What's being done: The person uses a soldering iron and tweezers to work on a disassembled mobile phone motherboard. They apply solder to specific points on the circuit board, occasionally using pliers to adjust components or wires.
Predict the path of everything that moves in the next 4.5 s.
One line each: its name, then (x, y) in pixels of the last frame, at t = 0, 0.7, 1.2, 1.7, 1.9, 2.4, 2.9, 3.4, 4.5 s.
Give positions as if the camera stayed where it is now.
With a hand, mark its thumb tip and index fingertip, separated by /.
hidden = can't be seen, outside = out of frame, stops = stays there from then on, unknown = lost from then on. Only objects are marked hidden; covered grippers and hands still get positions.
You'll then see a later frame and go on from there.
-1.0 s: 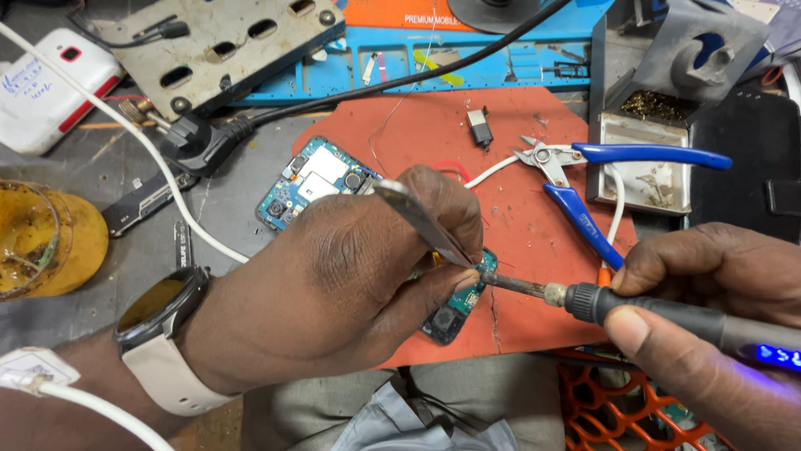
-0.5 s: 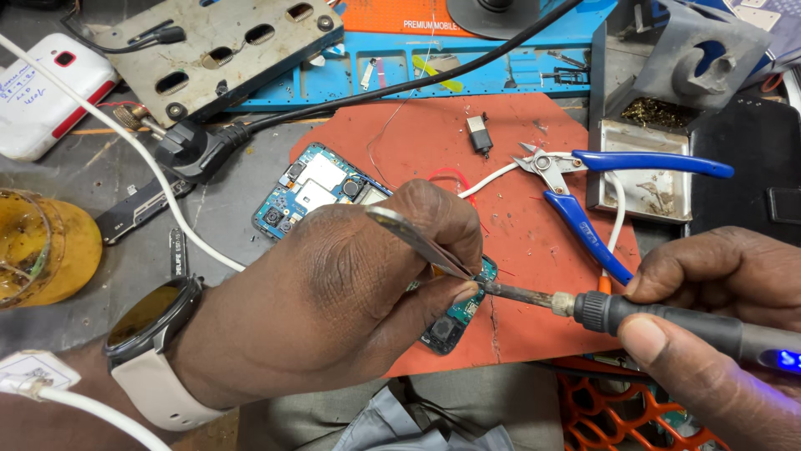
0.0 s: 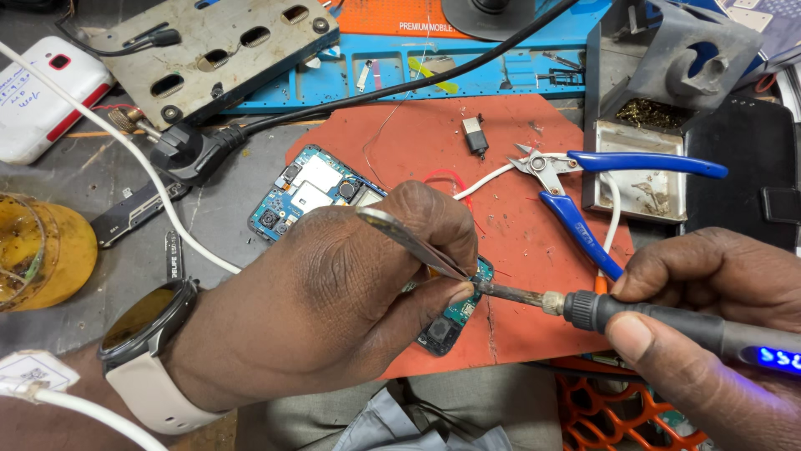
grey soldering iron with blue display: (657, 323) (654, 332) (650, 336) (630, 367) (631, 358) (678, 346) (689, 323) (684, 326) (628, 275)
metal tweezers: (413, 243) (416, 242) (415, 244) (423, 243) (422, 241) (417, 254) (410, 255) (401, 250) (313, 119)
left hand: (456, 300)/(455, 268) (457, 297)/(458, 269) (455, 297)/(451, 272) (462, 295)/(455, 281) (463, 294)/(450, 279) (458, 296)/(463, 257) (462, 300)/(462, 257) (460, 304)/(463, 247) (416, 220)/(366, 148)
right hand: (623, 324)/(641, 291) (622, 335)/(640, 303) (618, 339)/(636, 304) (597, 355)/(611, 325) (602, 353)/(618, 316) (648, 345)/(667, 309) (667, 329)/(700, 291) (656, 329)/(685, 285) (559, 300)/(596, 269)

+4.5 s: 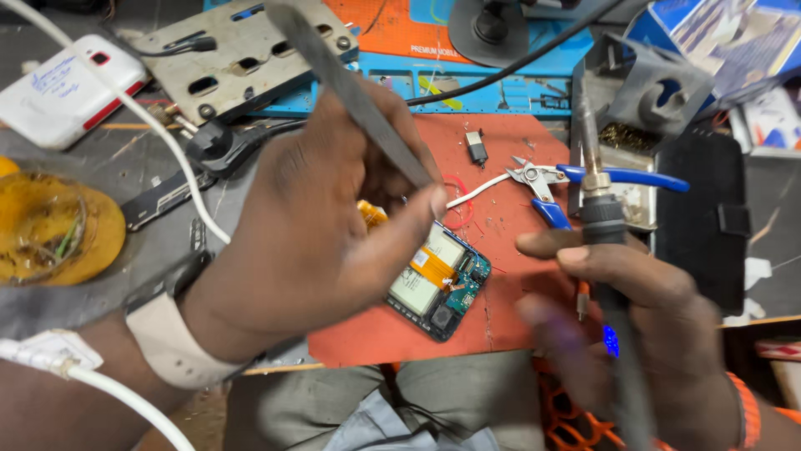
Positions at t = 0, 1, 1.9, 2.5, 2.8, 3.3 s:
grey soldering iron with blue display: (609, 257) (531, 324) (507, 340) (660, 357) outside (787, 165)
metal tweezers: (357, 104) (295, 82) (302, 74) outside outside (320, 60)
left hand: (436, 198)/(400, 131) (359, 130)/(298, 72) (362, 120)/(310, 65) (328, 69)/(278, 33) (323, 62)/(278, 15) (321, 108)/(288, 77)
right hand: (550, 285)/(584, 249) (461, 369)/(495, 315) (442, 408)/(470, 331) (632, 380)/(656, 267) outside (726, 165)/(787, 144)

